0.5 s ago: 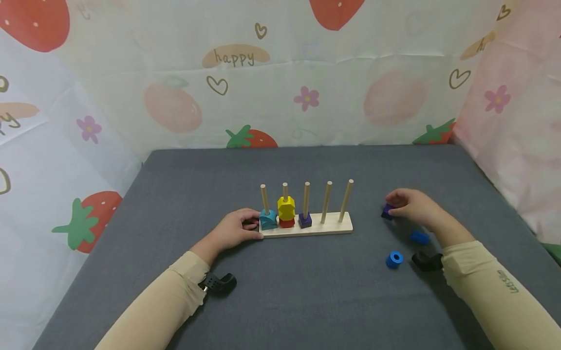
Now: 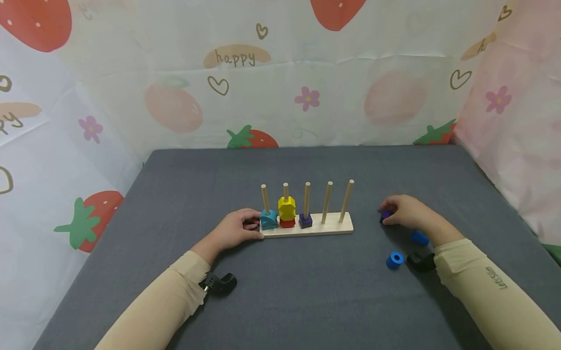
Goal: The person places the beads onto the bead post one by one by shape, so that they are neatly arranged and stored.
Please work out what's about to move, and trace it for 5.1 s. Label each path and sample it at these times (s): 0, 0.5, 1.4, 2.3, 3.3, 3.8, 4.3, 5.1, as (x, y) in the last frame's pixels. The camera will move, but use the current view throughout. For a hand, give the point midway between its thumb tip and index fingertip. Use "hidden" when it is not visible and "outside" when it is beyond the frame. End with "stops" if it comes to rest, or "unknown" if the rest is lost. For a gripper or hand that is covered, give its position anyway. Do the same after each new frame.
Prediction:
purple cube bead: (386, 216) (384, 212) (357, 167) (309, 175) (307, 201) (306, 213) stops
right hand: (371, 213) (372, 210) (348, 168) (305, 176) (305, 191) (304, 210) (304, 204) (319, 169)

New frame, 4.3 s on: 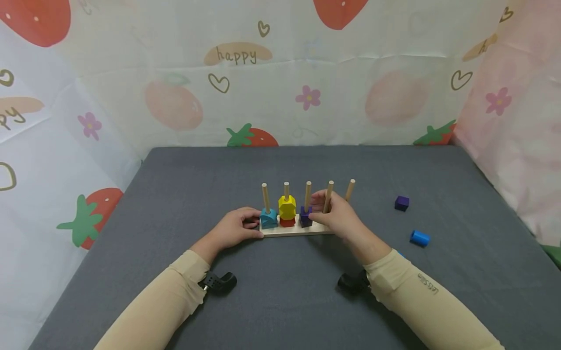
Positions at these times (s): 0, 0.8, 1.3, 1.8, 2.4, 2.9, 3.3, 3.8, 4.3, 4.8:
purple cube bead: (401, 203) (401, 203) (401, 203) (401, 203) (401, 203) (401, 201) (397, 192) (382, 177) (359, 157) (331, 162)
right hand: (304, 204) (320, 168) (352, 163) (379, 171) (385, 191) (384, 198) (383, 188) (368, 173) (346, 160) (321, 166)

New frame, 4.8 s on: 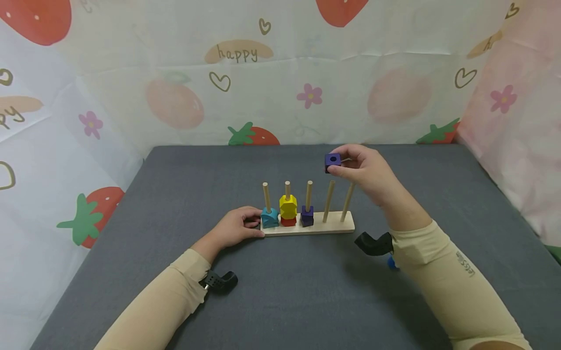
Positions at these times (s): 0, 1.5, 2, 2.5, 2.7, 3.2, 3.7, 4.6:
purple cube bead: (332, 162) (309, 190) (308, 202) stops
right hand: (322, 165) (306, 182) (305, 199) (305, 201) (306, 195) (312, 182) (333, 184) (373, 221)

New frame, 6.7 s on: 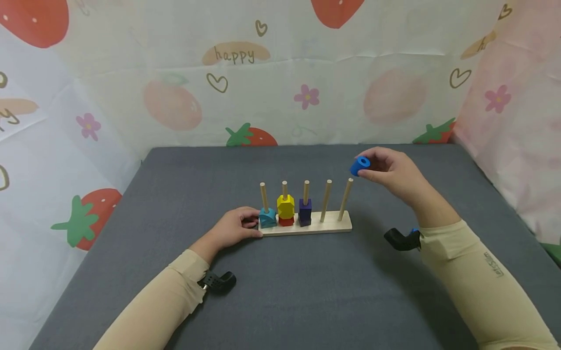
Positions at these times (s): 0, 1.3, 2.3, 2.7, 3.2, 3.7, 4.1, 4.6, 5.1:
blue cylinder bead: (360, 166) hidden (451, 285) (451, 285) (452, 299) (453, 313) (439, 282) (410, 224) (365, 164)
right hand: (348, 169) (334, 181) (420, 210) (426, 251) (432, 277) (435, 296) (427, 274) (394, 219) (353, 167)

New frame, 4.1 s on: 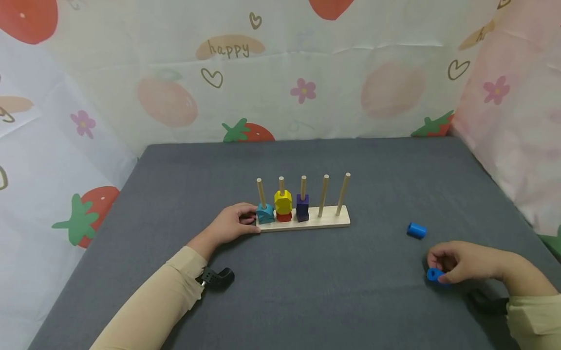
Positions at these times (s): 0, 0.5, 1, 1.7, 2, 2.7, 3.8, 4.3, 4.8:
blue cylinder bead: (436, 276) (406, 219) (361, 159) (332, 169) (328, 174) (323, 197) (320, 213) stops
right hand: (423, 268) (391, 214) (350, 162) (323, 170) (319, 176) (318, 198) (348, 197) (390, 214) (395, 226)

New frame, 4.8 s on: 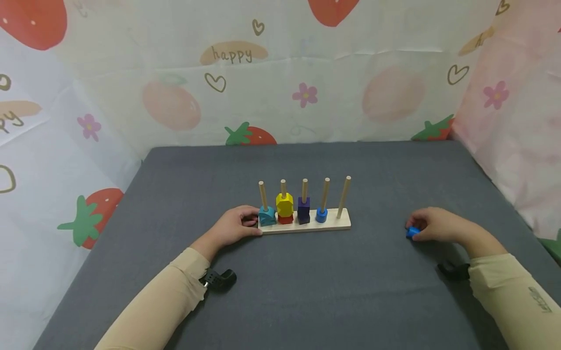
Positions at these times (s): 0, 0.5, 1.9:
blue cylinder bead: (413, 232) (384, 190) hidden
right hand: (396, 228) (368, 188) unknown

